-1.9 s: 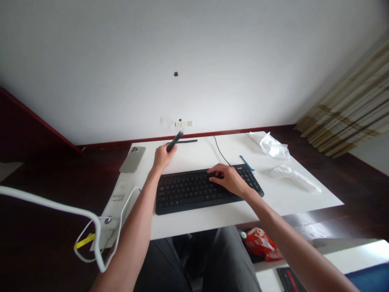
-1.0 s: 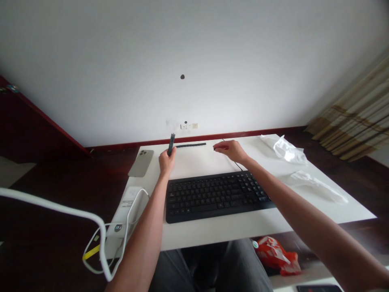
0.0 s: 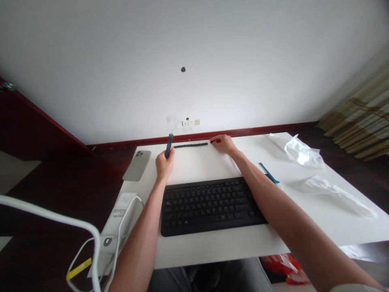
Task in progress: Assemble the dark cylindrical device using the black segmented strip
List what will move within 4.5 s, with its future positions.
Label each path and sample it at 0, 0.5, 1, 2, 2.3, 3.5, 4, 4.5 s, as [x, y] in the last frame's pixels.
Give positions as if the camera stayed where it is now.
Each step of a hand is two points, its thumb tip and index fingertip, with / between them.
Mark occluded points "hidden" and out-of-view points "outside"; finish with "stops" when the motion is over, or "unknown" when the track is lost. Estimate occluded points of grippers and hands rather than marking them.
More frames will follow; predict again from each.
dark cylindrical keycap puller tool: [169, 146] [168, 146] [169, 146] [167, 146] [174, 144] [240, 158] [243, 161] [238, 163]
left hand: [174, 149]/[169, 160] [174, 149]/[169, 160] [174, 149]/[170, 160] [173, 149]/[169, 159] [177, 148]/[174, 159] [221, 170]/[216, 150] [229, 185]/[231, 181] [228, 184]/[230, 182]
right hand: [214, 143]/[211, 141] [213, 144]/[208, 140] [213, 144]/[208, 141] [212, 147]/[207, 140] [226, 169]/[223, 155] [238, 154]/[234, 160] [238, 159]/[241, 166] [233, 161]/[235, 166]

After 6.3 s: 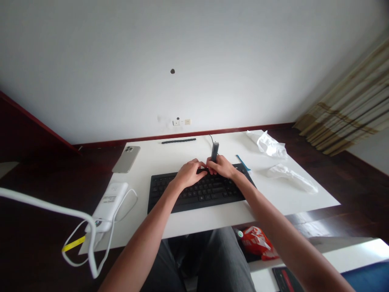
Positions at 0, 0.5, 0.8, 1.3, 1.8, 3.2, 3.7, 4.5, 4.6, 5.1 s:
dark cylindrical keycap puller tool: [214, 156] [212, 155] [212, 155] [212, 158] [223, 151] [229, 150] [214, 154] [160, 137] stops
small black keycap: hidden hidden hidden hidden hidden hidden hidden [216, 168] [216, 167] [199, 133]
left hand: [206, 172]/[207, 169] [206, 171]/[208, 167] [209, 175]/[209, 167] [210, 171]/[209, 164] [211, 171]/[209, 171] [206, 164]/[205, 154] [200, 160]/[205, 162] [159, 148]/[162, 150] stops
right hand: [208, 163]/[211, 171] [207, 160]/[211, 167] [205, 160]/[210, 167] [205, 159]/[212, 167] [212, 153]/[216, 163] [217, 150]/[211, 153] [204, 163]/[200, 155] [208, 174]/[208, 174] [208, 172]/[207, 171] [199, 133]/[199, 131]

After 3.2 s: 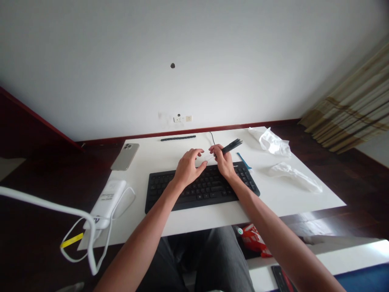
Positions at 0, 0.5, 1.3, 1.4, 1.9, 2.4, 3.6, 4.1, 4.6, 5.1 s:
dark cylindrical keycap puller tool: [229, 148] [212, 152] [158, 134] [155, 134] [157, 135] [159, 134] stops
small black keycap: hidden hidden [215, 167] [215, 166] [198, 131] [199, 135] [196, 136] stops
left hand: [204, 162]/[204, 152] [199, 158]/[204, 161] [158, 145]/[160, 148] [157, 146]/[159, 148] [157, 146]/[160, 148] stops
right hand: [216, 148]/[210, 152] [202, 162]/[198, 153] [207, 173]/[206, 173] [206, 170]/[206, 169] [198, 130]/[198, 128] [201, 136]/[198, 135] [199, 137]/[196, 135] stops

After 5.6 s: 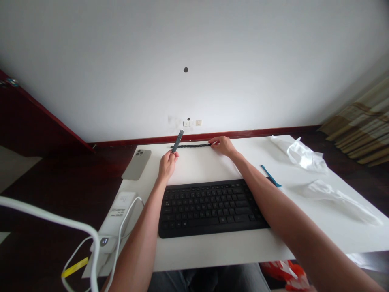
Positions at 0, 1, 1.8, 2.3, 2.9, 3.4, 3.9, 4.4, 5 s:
dark cylindrical keycap puller tool: [177, 143] [177, 143] [178, 143] [175, 142] [189, 149] [256, 170] [270, 170] [257, 170] [252, 168]
left hand: [174, 154]/[178, 158] [174, 155]/[178, 158] [175, 154]/[178, 158] [173, 154]/[177, 157] [177, 157]/[181, 161] [232, 176]/[235, 177] [230, 183]/[228, 182] [234, 187]/[233, 184] [233, 186]/[234, 183]
right hand: [213, 145]/[209, 143] [212, 146]/[208, 143] [212, 145]/[208, 143] [217, 140]/[213, 136] [238, 171]/[234, 167] [244, 171]/[234, 169] [249, 165]/[245, 169] [243, 174]/[248, 181] [241, 174]/[240, 182]

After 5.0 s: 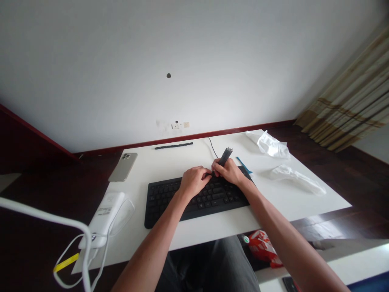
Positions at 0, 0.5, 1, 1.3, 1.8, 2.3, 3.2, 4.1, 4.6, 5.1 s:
dark cylindrical keycap puller tool: [224, 159] [224, 160] [223, 159] [224, 160] [214, 155] [217, 158] [219, 159] [225, 161] [231, 159] [233, 161]
right hand: [215, 165]/[214, 172] [215, 166]/[214, 171] [215, 165]/[217, 170] [213, 166]/[214, 172] [207, 164]/[211, 172] [211, 166]/[216, 172] [213, 166]/[214, 172] [220, 162]/[220, 168] [220, 160]/[216, 167] [220, 162]/[224, 171]

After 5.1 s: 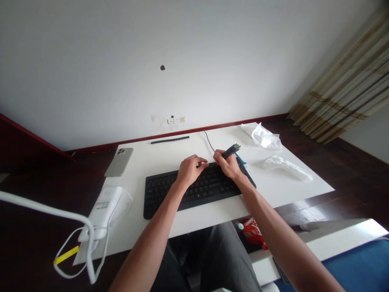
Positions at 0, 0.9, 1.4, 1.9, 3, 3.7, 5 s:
dark cylindrical keycap puller tool: [229, 152] [221, 156] [222, 160] [224, 162] [221, 159] [219, 157] [218, 156]
left hand: [208, 164]/[208, 163] [206, 168]/[208, 166] [207, 167]/[208, 168] [207, 168]/[210, 166] [207, 167]/[212, 165] [207, 168]/[207, 166] [211, 171]/[211, 161]
right hand: [216, 153]/[220, 163] [210, 161]/[214, 168] [209, 163]/[213, 170] [212, 163]/[214, 170] [214, 163]/[212, 170] [211, 162]/[213, 168] [208, 157]/[212, 166]

